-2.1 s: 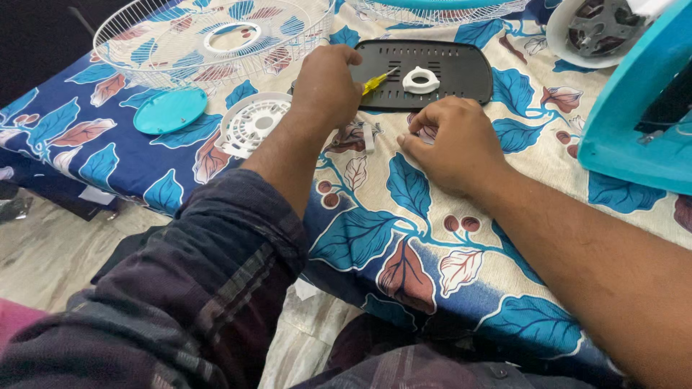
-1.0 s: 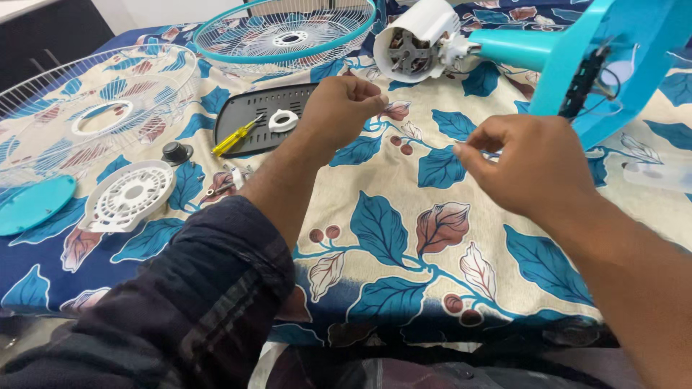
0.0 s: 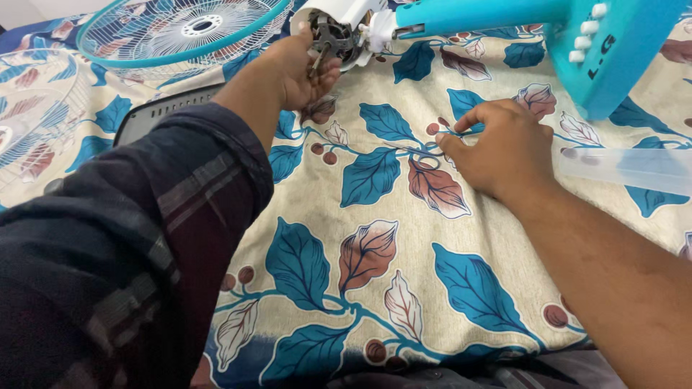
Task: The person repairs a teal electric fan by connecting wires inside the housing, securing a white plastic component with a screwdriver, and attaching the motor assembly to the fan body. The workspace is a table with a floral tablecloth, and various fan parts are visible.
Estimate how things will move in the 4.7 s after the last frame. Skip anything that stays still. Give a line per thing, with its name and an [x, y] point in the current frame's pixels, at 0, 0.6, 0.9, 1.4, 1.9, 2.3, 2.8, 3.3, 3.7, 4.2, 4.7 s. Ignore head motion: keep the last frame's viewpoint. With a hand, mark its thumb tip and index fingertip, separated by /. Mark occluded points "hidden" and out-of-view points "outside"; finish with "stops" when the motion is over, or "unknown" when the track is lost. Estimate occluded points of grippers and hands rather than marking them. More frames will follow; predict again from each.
teal fan body with white motor housing: [470, 13] [478, 13] [465, 29] [448, 53] [439, 52] [441, 53] [443, 48] [443, 48] [298, 93] stops
round white perforated motor cover: [18, 247] [18, 247] [18, 247] [18, 247] [18, 247] [18, 247] [18, 247] [18, 247] [18, 247] [9, 236] outside
left hand: [308, 22]/[335, 61] [318, 44]/[332, 61] [307, 82]/[327, 98] [308, 120]/[325, 134] [313, 125]/[332, 137] [318, 111]/[336, 130] [321, 111]/[342, 124] [334, 113]/[345, 131] [210, 164]/[205, 160] outside outside
right hand: [438, 144]/[462, 136] [440, 140]/[464, 136] [450, 129]/[469, 128] [426, 145]/[443, 137] [468, 14]/[443, 62] [458, 18]/[440, 38] [464, 19]/[447, 36] [451, 46]/[455, 66] [219, 131]/[248, 119] [64, 262]/[78, 232] [19, 270]/[29, 239]

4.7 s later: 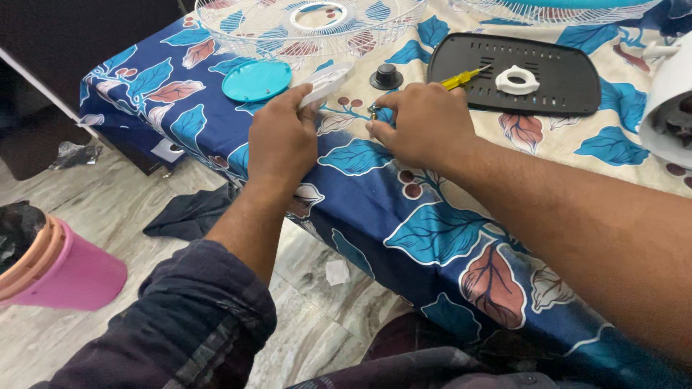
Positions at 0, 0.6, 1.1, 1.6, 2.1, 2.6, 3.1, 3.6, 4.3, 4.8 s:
teal fan body with white motor housing: [670, 103] [670, 103] [670, 103] [670, 103] [670, 103] outside outside outside outside outside
long metal bolt: [373, 117] [483, 101] [496, 127] [636, 115] outside outside hidden hidden hidden hidden
small metal nut: hidden [368, 110] [408, 114] [449, 119] [491, 123] hidden hidden hidden hidden hidden
left hand: [312, 104]/[308, 85] [327, 123]/[312, 97] [412, 123]/[409, 105] [420, 130]/[411, 127] [508, 90]/[517, 90] outside/[688, 38] outside/[681, 59] outside/[680, 65] outside/[684, 60] outside/[676, 64]
right hand: [371, 132]/[380, 112] [485, 83]/[483, 81] [492, 131]/[490, 121] [490, 135]/[489, 124] outside outside outside outside outside outside

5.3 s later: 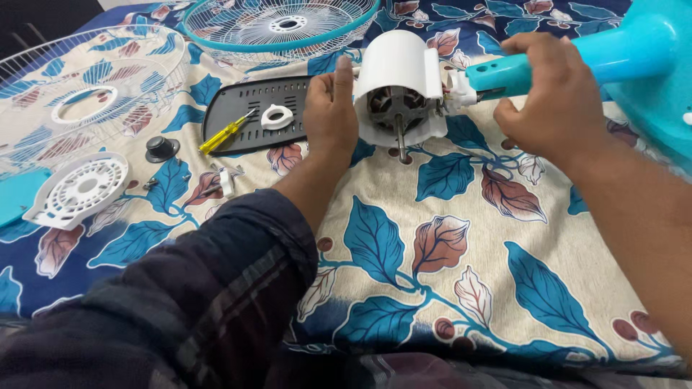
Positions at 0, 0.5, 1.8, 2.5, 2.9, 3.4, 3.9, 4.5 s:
teal fan body with white motor housing: [524, 71] [546, 82] [536, 67] [532, 61] [536, 56] [552, 40] [557, 48] [535, 74]
left hand: [343, 61]/[347, 82] [421, 92]/[437, 118] [399, 129]/[406, 121] [398, 115]/[409, 109] [404, 103]/[414, 93] [426, 44]/[417, 38] [398, 5]/[402, 19] [372, 12]/[371, 33]
right hand: [499, 102]/[508, 57] [440, 146]/[408, 168] [499, 66]/[486, 94] [494, 72]/[476, 88] [505, 31]/[484, 47] [537, 31]/[491, 39] [533, 30]/[499, 57] [493, 59]/[487, 103]

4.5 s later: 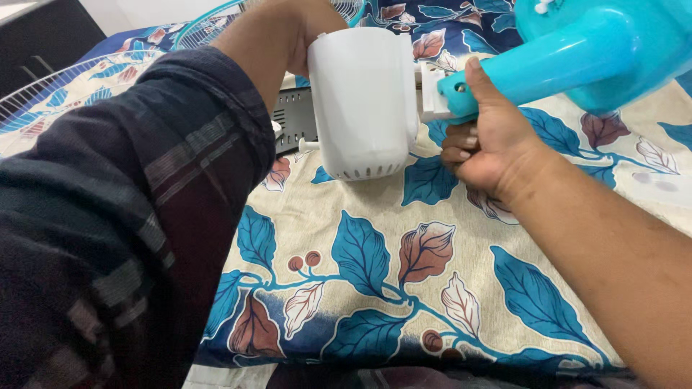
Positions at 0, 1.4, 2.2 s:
teal fan body with white motor housing: [519, 73] [490, 74] [494, 66]
left hand: [352, 20]/[354, 40] [455, 133]/[463, 127] [453, 132]/[463, 116]
right hand: [475, 61]/[472, 106] [458, 83]/[453, 104] [456, 105]/[462, 112]

